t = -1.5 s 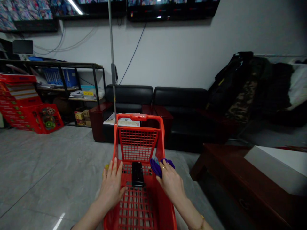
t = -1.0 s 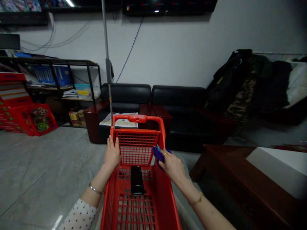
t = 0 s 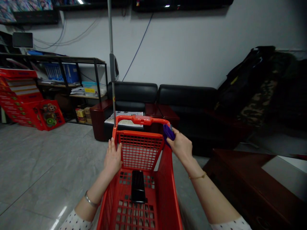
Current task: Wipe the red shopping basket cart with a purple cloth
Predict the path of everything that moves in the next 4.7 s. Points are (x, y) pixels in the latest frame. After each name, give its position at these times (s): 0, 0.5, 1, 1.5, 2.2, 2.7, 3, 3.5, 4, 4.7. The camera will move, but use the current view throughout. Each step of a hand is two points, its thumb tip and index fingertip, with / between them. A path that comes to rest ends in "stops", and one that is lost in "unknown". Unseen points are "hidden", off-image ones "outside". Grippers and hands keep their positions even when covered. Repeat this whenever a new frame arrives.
purple cloth: (168, 132) (152, 128) (130, 128) (133, 128) (148, 131) (125, 128) (144, 132) (124, 129) (146, 130) (147, 130)
right hand: (169, 137)/(171, 128) (152, 130)/(155, 128) (126, 130)/(127, 129) (131, 130)/(133, 129) (147, 132)/(149, 132) (124, 132)/(125, 132) (144, 134)/(144, 133) (123, 133)/(123, 131) (143, 132)/(144, 133) (143, 133)/(143, 132)

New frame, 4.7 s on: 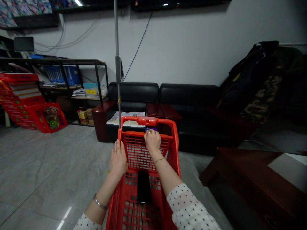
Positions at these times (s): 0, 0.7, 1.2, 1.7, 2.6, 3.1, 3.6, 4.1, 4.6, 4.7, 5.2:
red shopping basket cart: (146, 176) (145, 177) (144, 176) (144, 177) (144, 170) (145, 169) (145, 166) (145, 164) stops
purple cloth: (150, 130) (158, 131) (140, 131) (170, 122) (164, 115) (173, 131) (155, 112) (146, 119) (140, 116) (148, 115) (139, 113)
left hand: (124, 161)/(123, 141) (123, 161)/(121, 142) (121, 162)/(122, 143) (122, 162)/(119, 143) (121, 162)/(120, 143) (121, 163)/(120, 144) (132, 143)/(129, 129) (129, 143)/(130, 130) (129, 145)/(130, 130) stops
right hand: (147, 133)/(147, 132) (157, 133)/(157, 133) (140, 134)/(140, 133) (170, 123)/(171, 120) (163, 120)/(165, 114) (170, 136)/(171, 133) (154, 115)/(156, 110) (148, 118)/(149, 117) (143, 110)/(143, 109) (150, 109)/(150, 108) (136, 114)/(138, 110)

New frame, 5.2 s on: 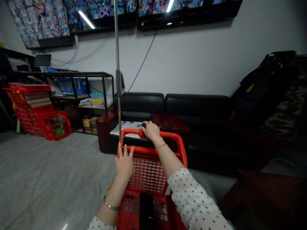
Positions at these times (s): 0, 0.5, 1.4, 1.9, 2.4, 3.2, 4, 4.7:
red shopping basket cart: (150, 188) (150, 190) (152, 192) (147, 191) (150, 194) (151, 206) (151, 209) (147, 211)
purple cloth: (143, 127) (159, 132) (159, 127) (145, 126) (169, 126) (188, 189) (181, 184) (176, 192)
right hand: (141, 127)/(143, 123) (158, 126)/(159, 128) (157, 126)/(161, 127) (141, 130)/(143, 126) (166, 130)/(170, 131) (183, 189)/(181, 179) (178, 182)/(178, 173) (175, 198)/(174, 186)

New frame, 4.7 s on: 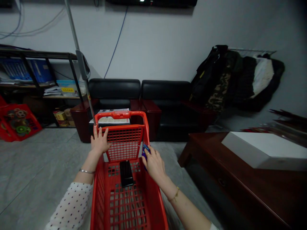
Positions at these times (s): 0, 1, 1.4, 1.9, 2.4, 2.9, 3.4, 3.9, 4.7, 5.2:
red shopping basket cart: (127, 171) (128, 178) (126, 180) (128, 180) (129, 180) (127, 181) (128, 180) (127, 182) (128, 177) (128, 176)
purple cloth: (145, 152) (146, 153) (147, 177) (145, 149) (147, 152) (148, 177) (146, 142) (147, 180) (150, 170) (149, 169)
left hand: (111, 143)/(107, 129) (113, 181)/(108, 158) (110, 178)/(105, 158) (111, 180)/(107, 159) (108, 180)/(106, 160) (106, 177)/(104, 163) (108, 177)/(107, 163) (107, 178)/(106, 161) stops
right hand: (144, 156)/(144, 149) (144, 153)/(144, 150) (146, 182)/(144, 173) (143, 152)/(143, 148) (145, 152)/(144, 149) (148, 181)/(145, 174) (146, 145)/(143, 139) (147, 192)/(145, 184) (147, 170)/(146, 168) (148, 172)/(146, 169)

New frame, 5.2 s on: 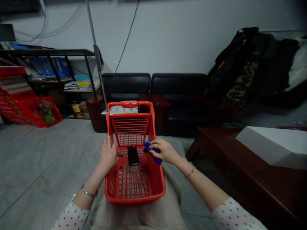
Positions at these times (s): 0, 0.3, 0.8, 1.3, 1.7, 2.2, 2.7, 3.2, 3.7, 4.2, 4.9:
purple cloth: (152, 150) (151, 171) (148, 141) (150, 139) (149, 156) (150, 130) (151, 148) (151, 138) (154, 183) (151, 182) (150, 147)
right hand: (151, 152)/(149, 150) (152, 178)/(149, 174) (147, 141)/(146, 140) (148, 141)/(150, 141) (148, 166)/(148, 161) (149, 133)/(148, 132) (151, 151)/(149, 147) (149, 140)/(148, 138) (155, 188)/(152, 183) (150, 189)/(146, 182) (148, 152)/(148, 148)

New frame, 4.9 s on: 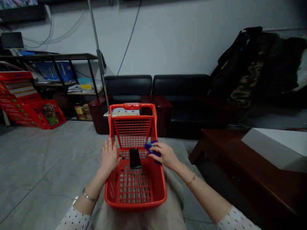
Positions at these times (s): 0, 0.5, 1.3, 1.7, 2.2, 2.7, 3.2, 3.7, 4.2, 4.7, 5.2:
red shopping basket cart: (135, 158) (135, 159) (136, 147) (135, 147) (136, 146) (135, 149) (134, 146) (135, 148) (136, 147) (136, 145) (138, 147)
purple cloth: (152, 149) (149, 122) (151, 107) (154, 132) (151, 108) (153, 120) (134, 114) (146, 116) (134, 115) (117, 114) (131, 116)
left hand: (118, 156)/(115, 142) (117, 159)/(119, 145) (115, 160)/(120, 145) (116, 158)/(120, 145) (116, 158)/(120, 145) (119, 146)/(114, 133) (119, 141)/(114, 126) (118, 142)/(116, 127) (118, 141)/(116, 126) (119, 143)/(116, 126) (120, 143)/(118, 126)
right hand: (150, 154)/(149, 150) (149, 126)/(148, 125) (150, 110)/(149, 107) (153, 136)/(152, 131) (150, 111)/(150, 109) (152, 122)/(152, 119) (131, 115)/(134, 114) (145, 115)/(147, 115) (132, 117)/(133, 115) (116, 117)/(118, 117) (129, 116)/(130, 115)

